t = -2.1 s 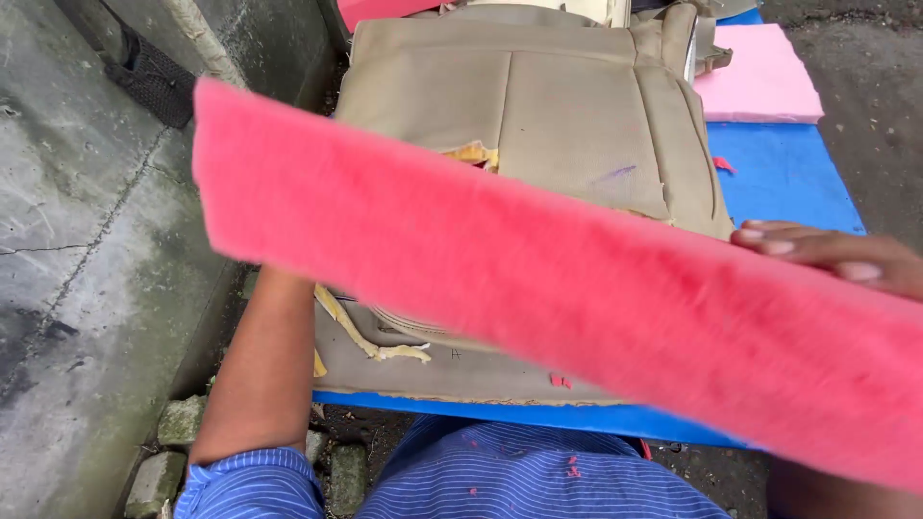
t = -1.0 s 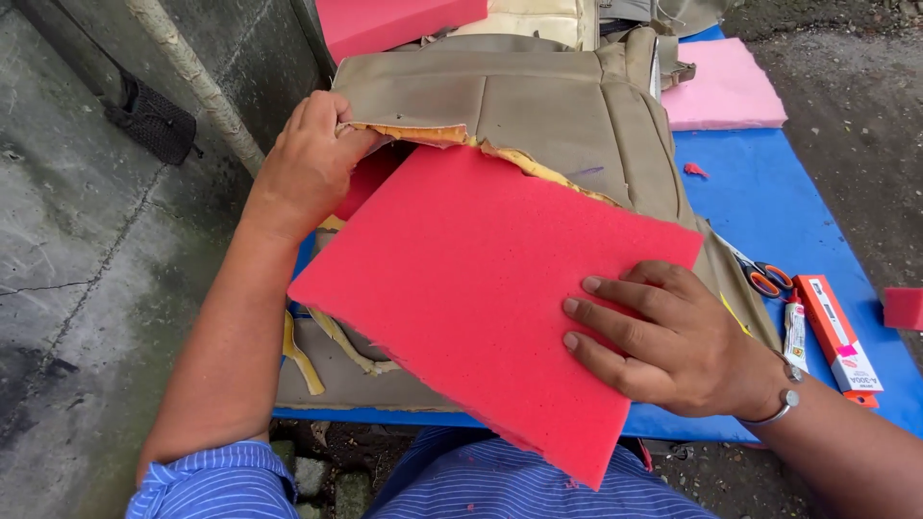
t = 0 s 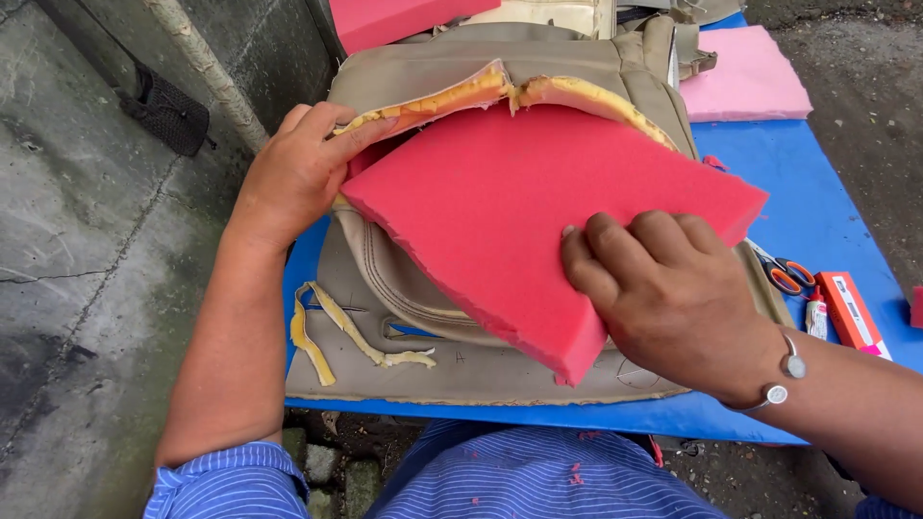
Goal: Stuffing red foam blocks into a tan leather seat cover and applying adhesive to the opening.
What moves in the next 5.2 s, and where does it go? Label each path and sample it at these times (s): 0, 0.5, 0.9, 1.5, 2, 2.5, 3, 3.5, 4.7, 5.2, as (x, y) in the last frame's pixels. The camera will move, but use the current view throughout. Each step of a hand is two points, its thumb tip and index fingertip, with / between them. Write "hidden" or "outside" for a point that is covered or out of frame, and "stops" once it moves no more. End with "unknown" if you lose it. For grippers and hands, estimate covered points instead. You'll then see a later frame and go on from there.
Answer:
wide red foam slab: (534, 216) (539, 238) (563, 209) (515, 212) (489, 193) (489, 177) (493, 157) (500, 174) (492, 124) (496, 171)
tan leather seat cover: (519, 101) (517, 109) (526, 94) (521, 95) (523, 116) (540, 102) (525, 92) (521, 106) (508, 65) (520, 106)
left hand: (341, 149)/(394, 116) (366, 159)/(402, 129) (390, 158)/(429, 137) (384, 175)/(402, 135) (358, 170)/(393, 117) (417, 207)/(436, 158) (520, 279)/(503, 254) (492, 213)/(482, 180) (467, 188)/(430, 133) (469, 212)/(448, 177)
right hand: (592, 253)/(571, 236) (437, 313)/(409, 269) (432, 215)/(434, 187) (527, 323)/(481, 283) (490, 226)/(463, 202) (502, 210)/(477, 172) (524, 188)/(508, 128) (492, 213)/(445, 176) (571, 150)/(521, 99) (519, 211)/(476, 181)

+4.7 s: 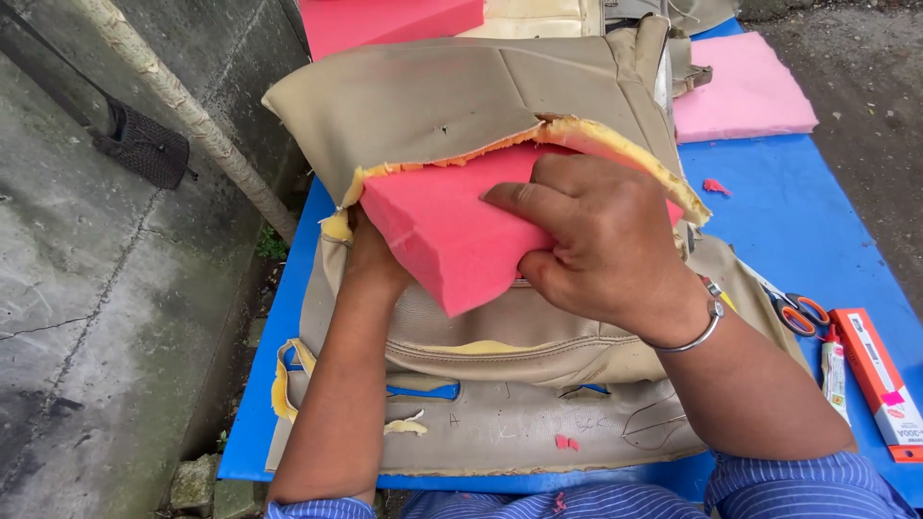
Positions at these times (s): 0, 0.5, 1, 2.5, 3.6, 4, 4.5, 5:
wide red foam slab: (461, 216) (472, 257) (435, 194) (439, 269) (408, 259) (410, 266) (417, 275) (427, 280)
red foam block: (644, 256) (644, 256) (644, 256) (644, 256) (549, 234) (560, 269) (608, 300) (608, 300)
tan leather seat cover: (483, 123) (498, 164) (479, 162) (475, 192) (519, 226) stops
left hand: (446, 252)/(404, 195) (451, 275)/(427, 236) (430, 337)/(426, 307) (319, 222)/(319, 171) (467, 259)/(489, 232) (477, 263)/(501, 242) (491, 384)/(483, 351) (310, 282)/(346, 302)
right hand: (551, 239)/(492, 190) (499, 297)/(450, 270) (510, 200)/(469, 162) (412, 289)/(384, 256) (567, 234)/(564, 231) (573, 270)/(575, 277) (464, 327)/(441, 310) (462, 325)/(448, 321)

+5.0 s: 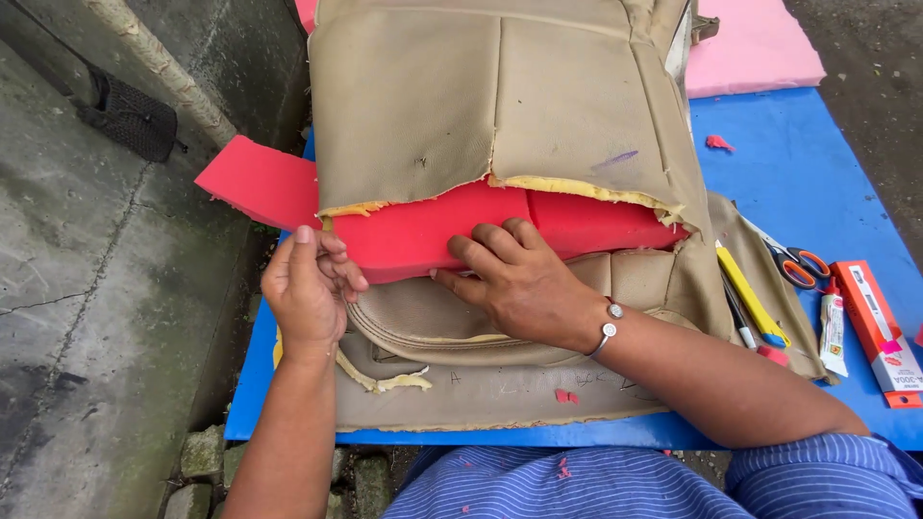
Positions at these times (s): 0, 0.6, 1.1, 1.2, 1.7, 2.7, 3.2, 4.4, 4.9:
wide red foam slab: (425, 231) (428, 244) (412, 235) (412, 235) (432, 199) (396, 188) (432, 190) (418, 221) (409, 207)
narrow red foam block: (260, 182) (190, 108) (673, 75) (765, 72) (755, 157) stops
tan leather seat cover: (505, 151) (505, 151) (505, 151) (505, 151) (505, 151) (487, 120) (500, 125) (492, 142) (487, 144)
left hand: (306, 237)/(344, 259) (257, 178)/(242, 142) (554, 190)/(555, 107) (546, 217)/(554, 152) (472, 235)/(498, 232) (453, 224)/(461, 208) (447, 229)/(456, 236) (467, 290)/(465, 257) (470, 310)/(468, 286)
right hand: (462, 277)/(447, 274) (465, 285)/(443, 282) (641, 175)/(630, 129) (739, 137)/(742, 108) (633, 256)/(635, 226) (438, 189)/(403, 176) (554, 240)/(518, 174) (503, 217)/(487, 213) (357, 239)/(320, 223)

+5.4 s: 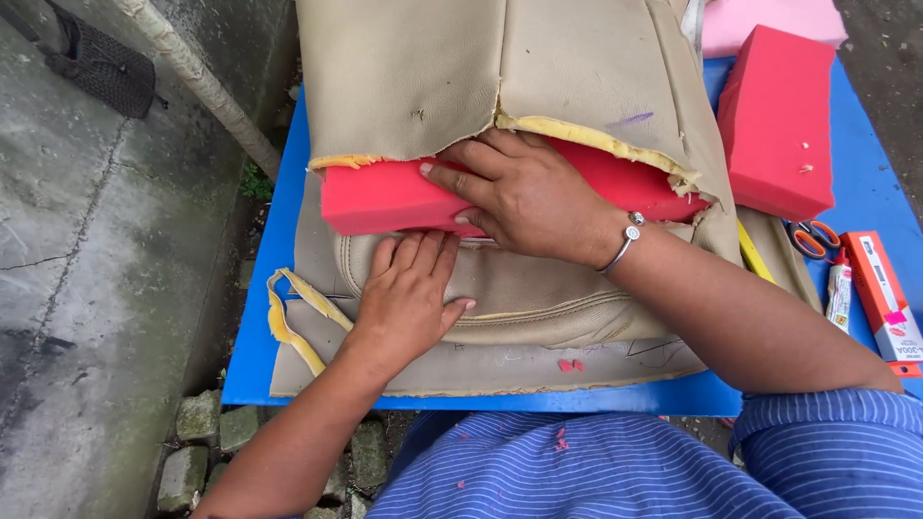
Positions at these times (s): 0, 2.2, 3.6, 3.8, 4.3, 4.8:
wide red foam slab: (404, 195) (498, 195) (498, 195) (498, 195) (427, 192) (415, 202)
narrow red foam block: (779, 123) (749, 296) (600, 182) (641, 185) (607, 179) (604, 185)
tan leather seat cover: (505, 115) (527, 103) (532, 104) (523, 101) (525, 103) (525, 115)
left hand: (467, 306)/(452, 244) outside (601, 120)/(597, 113) (579, 150)/(588, 140) (526, 168)/(543, 132) (516, 162)/(521, 174)
right hand: (455, 217)/(429, 175) outside (624, 206)/(604, 158) (655, 208)/(695, 150) (631, 197)/(618, 116) (620, 177)/(628, 124)

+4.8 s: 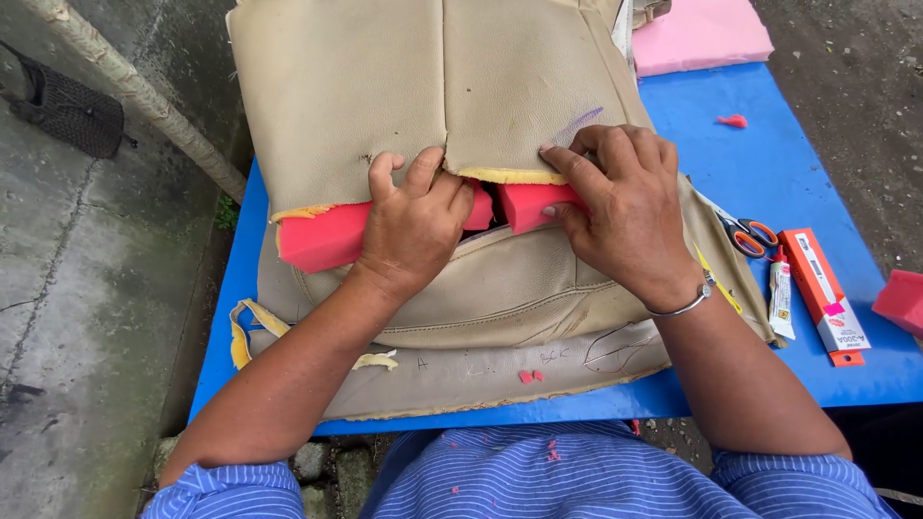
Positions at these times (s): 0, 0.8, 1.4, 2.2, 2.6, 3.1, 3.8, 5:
wide red foam slab: (361, 231) (361, 241) (383, 218) (350, 218) (353, 234) (371, 210) (315, 247) (367, 237)
narrow red foam block: (534, 205) (513, 234) (562, 211) (542, 200) (508, 213) (479, 233) stops
tan leather seat cover: (454, 144) (460, 162) (460, 154) (462, 145) (458, 154) (458, 148) (447, 157) (457, 164)
left hand: (452, 188)/(459, 198) (456, 220)/(462, 219) (550, 300)/(545, 236) (518, 259)/(475, 146) (490, 180)/(478, 190) (498, 293)/(487, 247) (412, 199)/(427, 196) (385, 255)/(420, 218)
right hand: (547, 197)/(547, 149) (516, 224)/(528, 197) (570, 278)/(572, 239) (532, 225)/(549, 138) (537, 180)/(538, 209) (551, 202)/(560, 203) (456, 219)/(452, 217) (536, 240)/(532, 230)

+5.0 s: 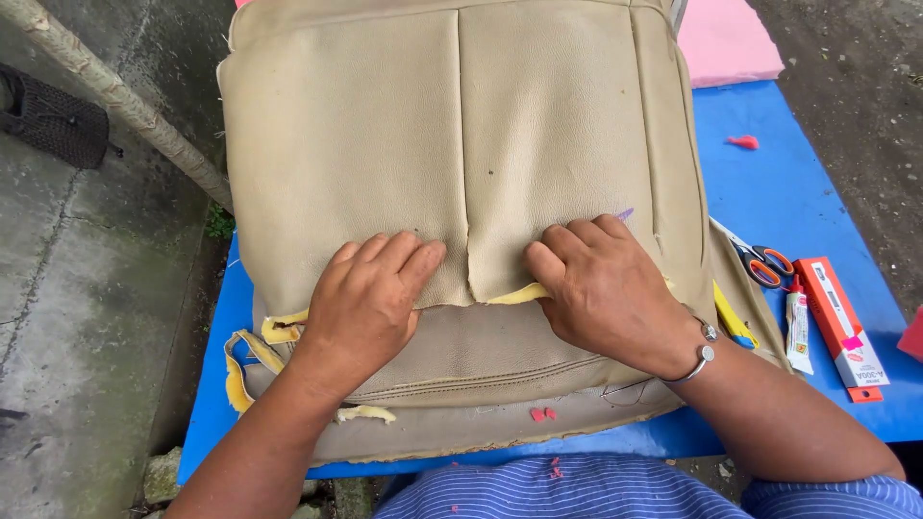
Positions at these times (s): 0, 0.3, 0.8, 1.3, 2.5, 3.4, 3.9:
wide red foam slab: (387, 306) (414, 310) stops
tan leather seat cover: (469, 195) (462, 201) (468, 199) (468, 199) (484, 208) stops
glue tube with red nozzle: (796, 327) (796, 327) (796, 327) (796, 327) (796, 327) (816, 315) (823, 311)
left hand: (394, 294)/(433, 257) (517, 215)/(512, 138) (538, 216)/(529, 129) (533, 215)/(526, 127) (432, 318)/(418, 284) (498, 292)/(485, 259) (502, 302)/(477, 235)
right hand: (554, 279)/(552, 271) (556, 293)/(550, 268) (543, 177)/(540, 107) (512, 312)/(490, 273) (544, 287)/(554, 256) (799, 295)/(790, 291) (834, 337)/(840, 310)

